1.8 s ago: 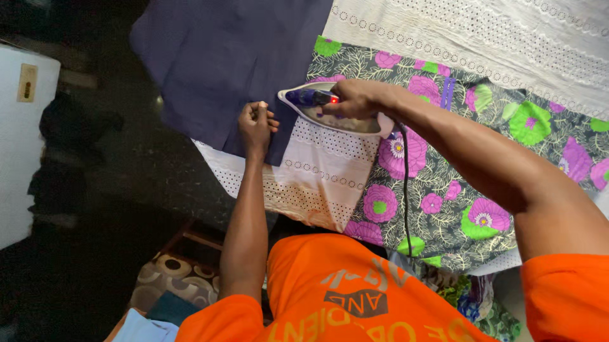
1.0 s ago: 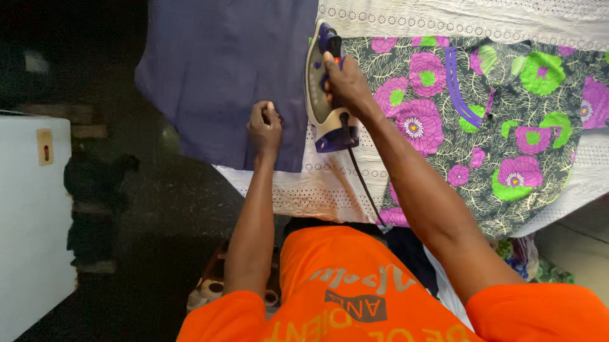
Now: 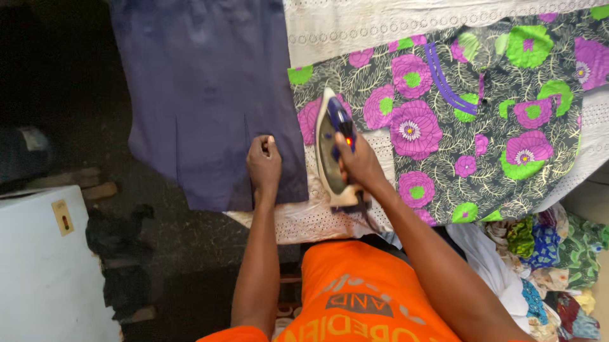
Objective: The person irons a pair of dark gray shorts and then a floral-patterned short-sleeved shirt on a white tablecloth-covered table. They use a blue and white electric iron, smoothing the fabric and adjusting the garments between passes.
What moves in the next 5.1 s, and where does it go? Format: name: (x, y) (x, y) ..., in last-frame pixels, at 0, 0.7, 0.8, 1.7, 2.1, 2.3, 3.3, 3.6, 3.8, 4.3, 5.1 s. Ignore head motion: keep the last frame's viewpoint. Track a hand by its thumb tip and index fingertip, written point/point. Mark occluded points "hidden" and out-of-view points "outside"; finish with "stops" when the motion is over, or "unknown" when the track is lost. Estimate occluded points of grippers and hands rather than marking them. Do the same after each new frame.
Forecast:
blue and white electric iron: (339, 152) (356, 137) (354, 131) (348, 123) (352, 125) (353, 144) (421, 127) (408, 96) (428, 141) (435, 124) (416, 213)
floral shirt with purple and green flowers: (476, 119) (476, 119) (476, 119) (476, 119) (476, 119) (476, 119) (476, 119) (476, 119) (476, 119) (476, 119) (464, 138)
left hand: (270, 137)/(268, 136) (301, 81)/(299, 58) (299, 81)/(298, 58) (291, 78)/(292, 56) (291, 75)/(291, 54) (292, 75)/(293, 55) (344, 101)/(333, 81) (339, 113)/(325, 94) (343, 115)/(329, 96) (374, 145)/(373, 137) (361, 127)/(359, 131)
right hand: (336, 132)/(338, 139) (367, 113)/(365, 130) (368, 107)/(364, 125) (362, 102)/(354, 114) (361, 102)/(358, 114) (356, 122)/(357, 137) (425, 100)/(420, 114) (408, 62)/(404, 76) (425, 119)/(421, 125) (437, 94)/(430, 108) (406, 198)/(408, 197)

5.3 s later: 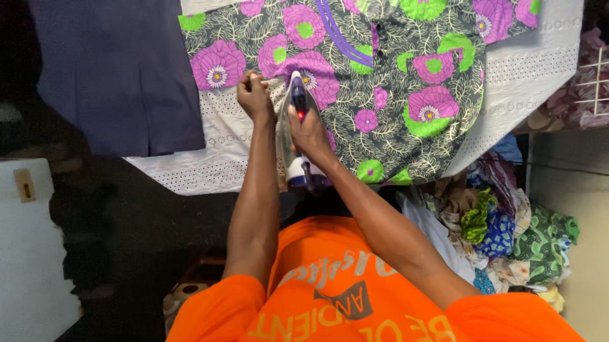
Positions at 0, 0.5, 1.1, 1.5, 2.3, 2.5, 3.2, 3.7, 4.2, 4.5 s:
blue and white electric iron: (301, 131) (353, 192) (401, 176) (461, 182) outside outside outside outside stops
floral shirt with purple and green flowers: (378, 81) (406, 80) (406, 80) (406, 80) (426, 69) (432, 64) (423, 72) (409, 66) (422, 48) (434, 38)
left hand: (255, 77)/(255, 74) (297, 125)/(298, 119) (316, 146)/(301, 141) (322, 139)/(310, 134) (480, 143)/(470, 132) (514, 153)/(494, 131) (496, 143)/(484, 139) (410, 131)/(400, 128) (334, 92)/(314, 92) (339, 59)/(335, 63)
right hand: (290, 109)/(300, 114) (345, 148)/(347, 161) (394, 127)/(393, 145) (422, 138)/(421, 152) outside/(608, 138) outside (555, 61)/(580, 49) (547, 69)/(571, 63) (504, 56)/(525, 51) (521, 38)/(517, 35)

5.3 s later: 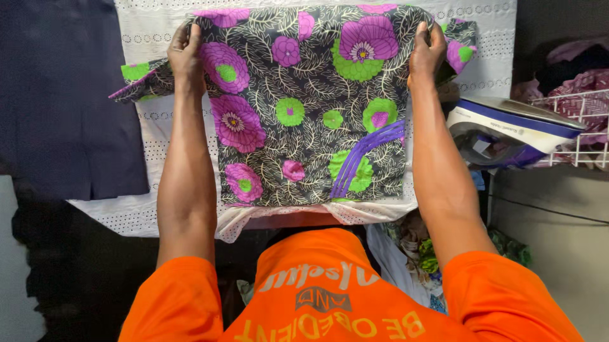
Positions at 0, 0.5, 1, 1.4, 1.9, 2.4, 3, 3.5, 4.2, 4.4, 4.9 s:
blue and white electric iron: (504, 135) (504, 135) (504, 135) (504, 135) (504, 135) (504, 135) (490, 107) (394, 172) (373, 130) (381, 136) (396, 152)
floral shirt with purple and green flowers: (309, 100) (305, 127) (315, 137) (322, 125) (322, 118) (306, 116) stops
left hand: (198, 32)/(194, 23) (228, 186)/(223, 187) (273, 252)/(269, 242) (254, 196)/(243, 194) (248, 187)/(244, 193) (318, 176)/(309, 157) (350, 153)/(337, 133) (328, 131)/(327, 112) (320, 126)/(320, 103) (321, 124)/(321, 101) (318, 128)/(316, 107)
right hand: (422, 29)/(421, 29) (388, 158)/(401, 153) (384, 219)/(393, 212) (411, 185)/(418, 184) (409, 174)/(412, 177) (444, 146)/(466, 141) (444, 140)/(451, 136) (379, 139)/(373, 147) (378, 110)/(380, 126) (389, 111)/(390, 129) (389, 131)/(393, 146)

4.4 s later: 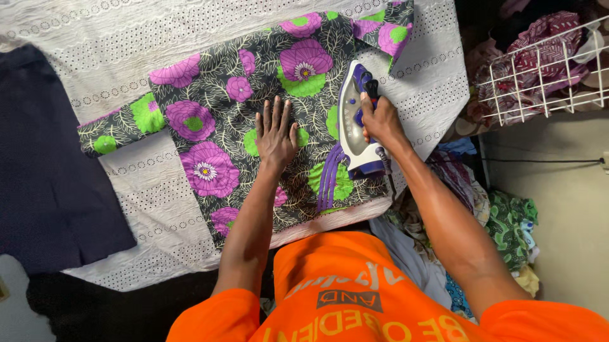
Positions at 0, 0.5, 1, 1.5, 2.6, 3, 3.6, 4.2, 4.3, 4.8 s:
blue and white electric iron: (361, 122) (384, 137) (291, 173) (217, 156) (200, 160) (172, 155) (235, 136) (308, 101) (326, 89) (273, 120)
left hand: (295, 124)/(287, 100) (293, 128)/(284, 108) (227, 180)/(207, 173) (220, 181)/(192, 186) (224, 192)/(215, 183) (220, 195)/(207, 183) (218, 186)/(207, 176) (222, 160)/(198, 147) (222, 160)/(199, 147) (219, 155)/(199, 143)
right hand: (360, 91)/(366, 109) (367, 113)/(375, 127) (272, 155)/(286, 152) (225, 151)/(236, 144) (215, 150)/(229, 142) (190, 133)/(207, 130) (245, 118)/(268, 115) (306, 89)/(320, 83) (318, 81)/(333, 76) (266, 120)/(278, 117)

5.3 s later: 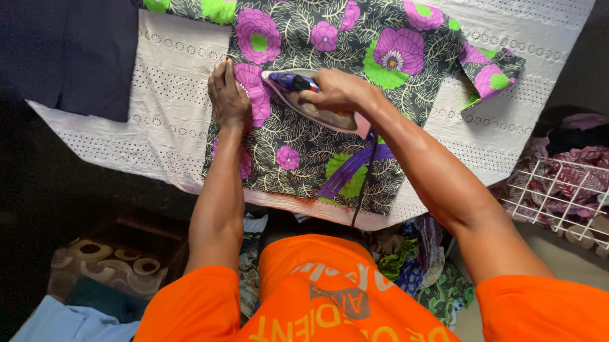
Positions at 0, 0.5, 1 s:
blue and white electric iron: (316, 100) (384, 106) (424, 108)
left hand: (237, 86)/(228, 61) (241, 81)/(231, 59) (247, 81)/(240, 60)
right hand: (305, 100)/(314, 102) (370, 101)/(375, 105) (413, 95)/(429, 106)

